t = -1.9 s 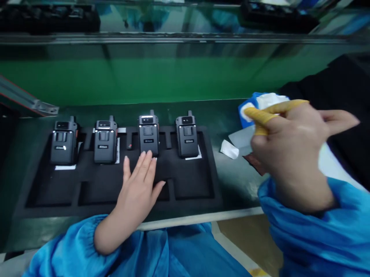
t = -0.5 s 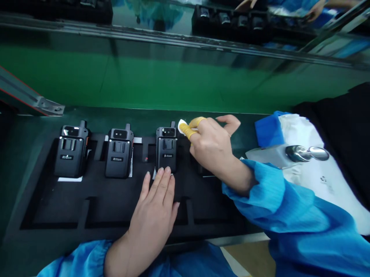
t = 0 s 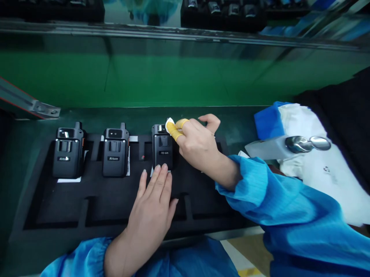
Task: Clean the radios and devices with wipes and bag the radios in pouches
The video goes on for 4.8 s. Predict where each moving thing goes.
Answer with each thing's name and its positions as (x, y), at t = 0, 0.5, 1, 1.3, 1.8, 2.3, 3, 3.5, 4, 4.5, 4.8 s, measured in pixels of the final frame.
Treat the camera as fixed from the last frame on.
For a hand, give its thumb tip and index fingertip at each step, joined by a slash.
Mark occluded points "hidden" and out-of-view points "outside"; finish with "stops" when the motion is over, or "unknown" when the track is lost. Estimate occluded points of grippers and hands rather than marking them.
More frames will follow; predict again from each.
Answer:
black handheld radio: (116, 153) (116, 153) (116, 153) (116, 153) (116, 153) (116, 153) (116, 153) (118, 157) (128, 157) (130, 154) (124, 155)
black handheld radio: (162, 147) (163, 150) (162, 149) (163, 149) (162, 148) (163, 148) (154, 163) stops
small white wipe: (169, 125) (155, 129) (182, 130) (160, 152) (156, 150) (173, 155) (191, 139) (121, 132) (128, 136) (147, 135) (128, 124)
left hand: (172, 194)/(171, 173) (172, 194)/(171, 174) (172, 195)/(171, 174) (172, 195)/(169, 175) (171, 195)/(169, 174) (172, 194)/(169, 174) (166, 228)/(166, 219) (139, 209)/(132, 189) (133, 201)/(126, 181) (136, 200)/(132, 178) (135, 200)/(132, 179)
right hand: (179, 131)/(174, 138) (166, 131)/(163, 135) (193, 135)/(185, 140) (172, 156)/(167, 159) (168, 157)/(167, 160) (187, 161)/(183, 167) (205, 151)/(192, 152) (129, 133)/(127, 138) (134, 138)/(135, 143) (152, 140)/(150, 142) (132, 128)/(134, 135)

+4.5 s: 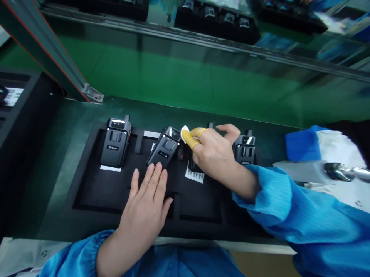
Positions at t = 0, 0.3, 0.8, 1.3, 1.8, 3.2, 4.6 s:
black handheld radio: (165, 148) (159, 148) (159, 148) (160, 149) (160, 149) (158, 147) (150, 155)
small white wipe: (184, 133) (170, 119) (179, 124) (163, 131) (161, 126) (148, 152) (123, 120)
left hand: (168, 193)/(166, 171) (168, 193)/(166, 173) (169, 193)/(166, 172) (169, 194)/(166, 172) (169, 194)/(165, 172) (164, 194)/(162, 174) (121, 179)/(115, 160)
right hand: (191, 139)/(184, 140) (175, 124)/(171, 131) (185, 127)/(178, 133) (174, 135)/(171, 140) (171, 131)/(167, 136) (160, 159)/(160, 163) (130, 119)/(131, 128)

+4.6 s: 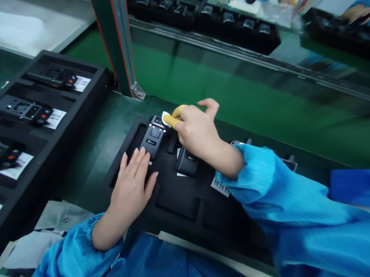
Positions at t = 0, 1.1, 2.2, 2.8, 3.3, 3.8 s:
black handheld radio: (188, 158) (188, 158) (188, 158) (193, 149) (192, 149) (192, 152)
small white wipe: (166, 119) (173, 125) (173, 147) (192, 155) (189, 155) (210, 150)
left hand: (153, 172)/(153, 153) (154, 172)/(151, 155) (153, 173)/(152, 157) (191, 195)/(192, 176) (190, 195)/(192, 176) (182, 192)/(183, 172)
right hand: (175, 119)/(170, 127) (185, 129)/(182, 137) (188, 149)/(184, 156) (201, 163)/(193, 166) (200, 162)/(192, 166) (224, 161)/(209, 160)

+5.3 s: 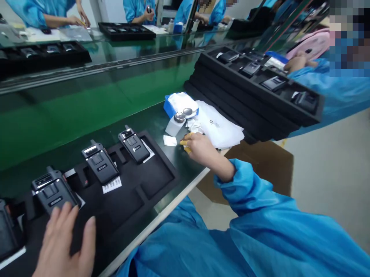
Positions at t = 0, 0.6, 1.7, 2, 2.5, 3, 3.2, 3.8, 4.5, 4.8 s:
small white wipe: (170, 141) (178, 118) (129, 135) (124, 138) (126, 134) (142, 145) (137, 151) (182, 118) (94, 153) (94, 154)
left hand: (91, 221)/(72, 203) (147, 192)/(147, 179) (159, 177)/(149, 162) (158, 178)/(149, 162) (158, 178)/(149, 162) (158, 178)/(149, 162) (158, 178)/(149, 162) (145, 184)/(136, 169) (124, 192)/(118, 177) (124, 192)/(119, 177)
right hand: (187, 146)/(182, 145) (187, 129)/(180, 125) (134, 135)/(135, 140) (131, 137)/(133, 142) (131, 134)/(133, 141) (148, 142)/(147, 150) (144, 150)/(146, 157) (185, 120)/(189, 127) (97, 152)/(103, 156) (99, 152)/(104, 156)

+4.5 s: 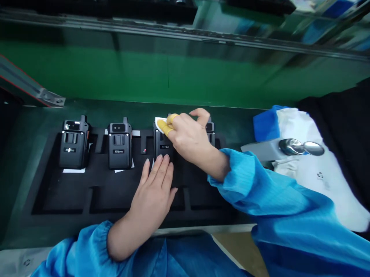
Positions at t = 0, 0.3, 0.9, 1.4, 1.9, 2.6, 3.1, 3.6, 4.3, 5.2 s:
small white wipe: (160, 124) (159, 125) (186, 123) (175, 148) (128, 130) (130, 137) (131, 141) (67, 126) (74, 124) (149, 125)
left hand: (173, 183)/(172, 163) (173, 183)/(173, 164) (173, 183)/(173, 163) (171, 187)/(170, 167) (130, 184)/(127, 164) (131, 184)/(129, 165) (128, 185)/(125, 165) (85, 179)/(82, 165) (84, 179)/(81, 165) (83, 182)/(80, 165)
right hand: (169, 127)/(167, 132) (170, 128)/(168, 133) (194, 132)/(186, 133) (186, 151)/(181, 156) (136, 130)/(137, 137) unknown

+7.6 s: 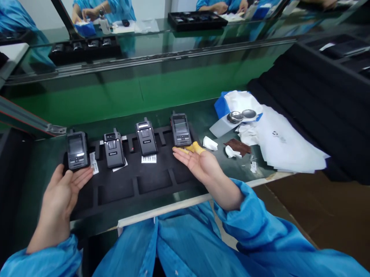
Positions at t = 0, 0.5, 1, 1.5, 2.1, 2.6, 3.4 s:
black handheld radio: (114, 149) (114, 149) (107, 146) (112, 143) (115, 145) stops
small white wipe: (232, 152) (232, 152) (232, 152) (232, 152) (232, 152) (233, 151) (175, 120)
left hand: (73, 173)/(60, 163) (122, 165)/(96, 148) (110, 148)/(107, 147) (104, 149)/(118, 148) (114, 167)/(118, 164) (132, 157)/(100, 139) (206, 179)/(202, 160)
right hand: (191, 144)/(185, 141) (154, 160)/(163, 135) (144, 142)/(152, 132) (155, 145)/(142, 150) (148, 161)/(146, 158) (237, 148)/(232, 143) (181, 118)/(174, 122)

